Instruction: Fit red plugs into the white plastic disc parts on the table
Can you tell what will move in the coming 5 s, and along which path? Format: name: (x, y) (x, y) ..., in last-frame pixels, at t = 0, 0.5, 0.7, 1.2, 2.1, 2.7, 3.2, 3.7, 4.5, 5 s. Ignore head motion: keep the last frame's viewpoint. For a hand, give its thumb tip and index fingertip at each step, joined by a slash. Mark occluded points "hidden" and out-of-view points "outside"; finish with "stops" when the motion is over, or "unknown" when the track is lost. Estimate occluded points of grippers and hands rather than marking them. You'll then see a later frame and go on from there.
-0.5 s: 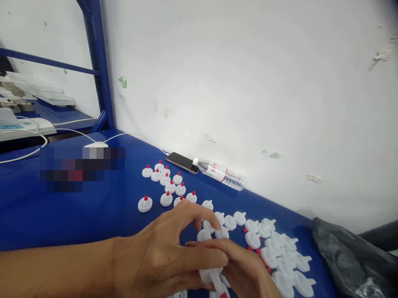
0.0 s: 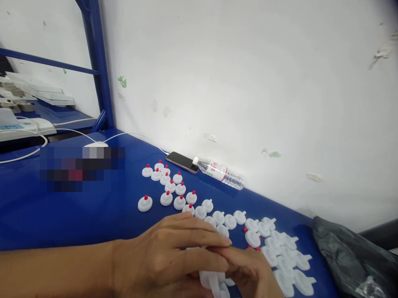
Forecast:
white plastic disc: (211, 278) (208, 236) (202, 225) (186, 229) hidden hidden hidden (190, 227) stops
white plastic disc: (193, 258) (193, 258) (193, 258) (193, 258) (203, 241) (198, 244) (197, 238) (206, 229) (210, 256) (212, 246)
small red plug: hidden (219, 250) (211, 222) (187, 224) hidden hidden hidden hidden hidden hidden
small red plug: hidden hidden hidden hidden hidden (216, 246) (216, 244) (221, 234) (216, 250) (212, 264)
left hand: outside/(228, 270) (209, 245)/(223, 229) (201, 234)/(211, 221) (182, 234)/(198, 228) (202, 239)/(211, 238) (209, 284)/(222, 234) (207, 273)/(217, 235) (204, 246)/(224, 220) (207, 253)/(222, 250) (211, 287)/(237, 229)
right hand: outside/(194, 274) (242, 232)/(218, 225) (248, 214)/(233, 229) (238, 248)/(235, 251) (235, 228)/(233, 229) (219, 252)/(214, 247) (217, 251)/(215, 248) (224, 240)/(221, 237) unknown

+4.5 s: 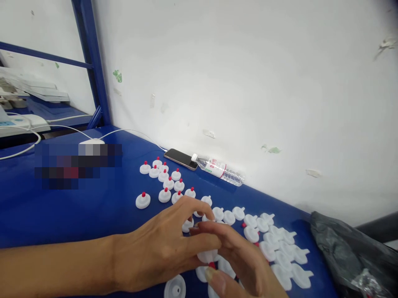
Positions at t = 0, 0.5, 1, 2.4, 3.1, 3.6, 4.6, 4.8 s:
white plastic disc: (207, 253) (209, 244) (210, 243) hidden hidden hidden hidden hidden
white plastic disc: (174, 262) (174, 262) (174, 262) (174, 262) (187, 247) (201, 237) (188, 242) (188, 245)
small red plug: (214, 247) (210, 262) (210, 259) hidden hidden hidden hidden hidden
left hand: (205, 250)/(220, 247) (209, 284)/(235, 225) (213, 285)/(238, 237) (184, 220)/(179, 225) (186, 259)/(182, 247) (198, 251)/(196, 241) (210, 279)/(186, 235) (211, 283)/(187, 237)

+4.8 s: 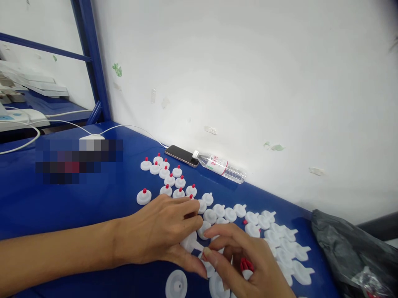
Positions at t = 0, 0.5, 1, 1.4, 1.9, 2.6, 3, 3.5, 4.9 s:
white plastic disc: (190, 242) (193, 245) (198, 260) (208, 230) (212, 227) (214, 231) (215, 239) (203, 225) (186, 244)
small red plug: hidden (205, 255) (211, 253) (215, 251) (214, 247) (215, 252) (218, 248) (208, 215) (188, 240)
left hand: (214, 280)/(188, 233) (216, 284)/(190, 238) (211, 291)/(192, 249) outside/(221, 217) (219, 276)/(233, 222) (220, 267)/(232, 222) (212, 258)/(227, 231) (202, 234)/(210, 218) (162, 247)/(172, 240)

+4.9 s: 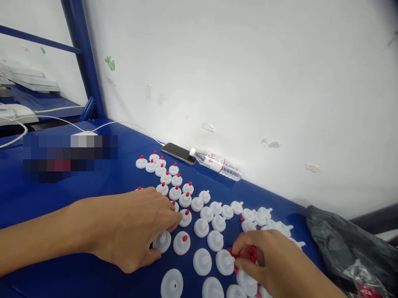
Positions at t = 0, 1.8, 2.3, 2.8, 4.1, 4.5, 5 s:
white plastic disc: (162, 241) (196, 265) (208, 228) (204, 234) hidden hidden hidden
white plastic disc: (172, 284) (172, 284) (172, 284) (172, 284) (172, 284) (172, 284) (180, 277)
small red plug: hidden hidden (212, 249) (206, 257) hidden hidden hidden
left hand: (157, 246)/(167, 239) (206, 285)/(190, 256) unknown

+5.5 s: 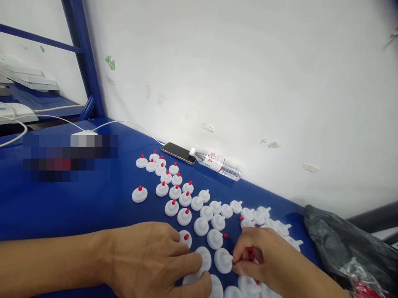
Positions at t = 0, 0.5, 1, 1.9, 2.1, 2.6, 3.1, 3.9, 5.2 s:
white plastic disc: (190, 267) (200, 257) (198, 245) (210, 228) (209, 230) (208, 231) (204, 231) (198, 246) hidden
small red plug: hidden hidden (217, 245) (213, 245) (212, 249) (208, 252) (212, 225) (203, 236) hidden
right hand: (241, 263)/(233, 267) (232, 222)/(227, 220) (212, 249)/(213, 247) (213, 248)/(207, 216) (211, 256)/(204, 218) (209, 259)/(199, 223) (225, 222)/(216, 208) (237, 211)/(230, 218) (222, 234)/(218, 234)

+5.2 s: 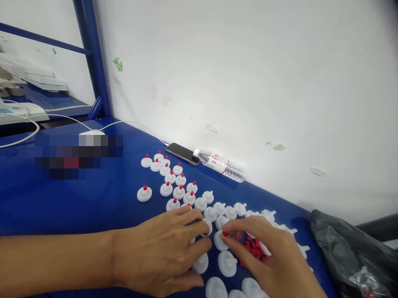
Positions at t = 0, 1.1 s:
white plastic disc: (200, 262) (207, 244)
left hand: (204, 278)/(204, 251) (205, 252)/(214, 239)
right hand: (227, 236)/(223, 235) (217, 255)/(218, 252)

